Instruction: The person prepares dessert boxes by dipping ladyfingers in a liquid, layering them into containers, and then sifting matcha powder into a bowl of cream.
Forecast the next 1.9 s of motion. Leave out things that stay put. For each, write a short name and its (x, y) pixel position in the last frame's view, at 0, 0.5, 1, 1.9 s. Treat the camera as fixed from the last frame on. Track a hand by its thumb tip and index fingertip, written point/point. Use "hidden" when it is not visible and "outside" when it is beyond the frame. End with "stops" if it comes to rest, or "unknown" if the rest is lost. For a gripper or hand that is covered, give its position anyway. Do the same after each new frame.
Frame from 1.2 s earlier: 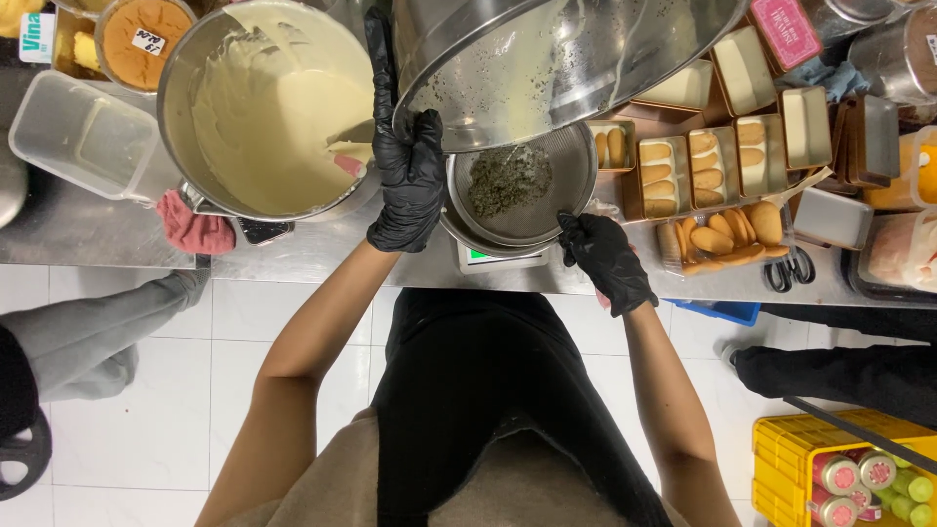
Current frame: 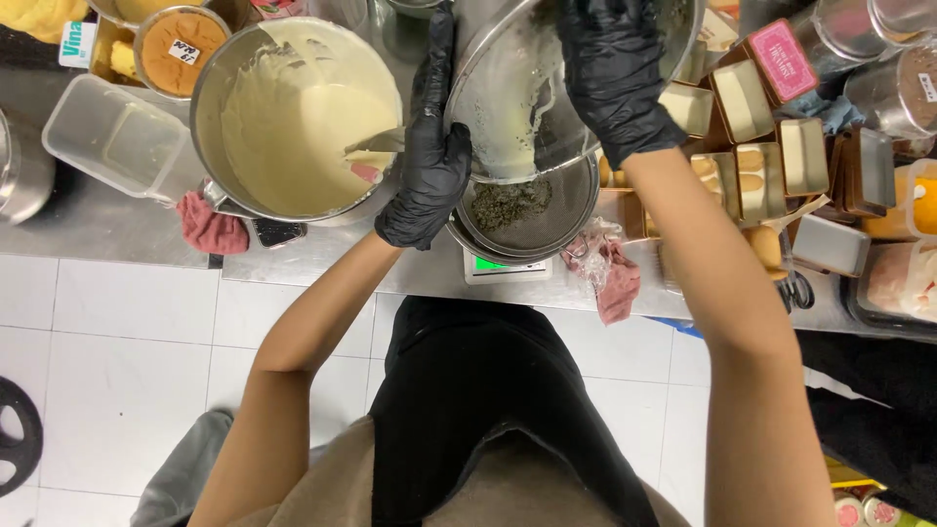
large stainless steel bowl: (564, 73) (569, 76) (574, 67) (575, 109)
left hand: (453, 135)/(441, 47) (468, 121)/(453, 58) (466, 144)/(481, 90) (483, 154)/(516, 124)
right hand: (581, 28)/outside (562, 61)/(556, 25) (517, 139)/(521, 124) (527, 200)/(522, 177)

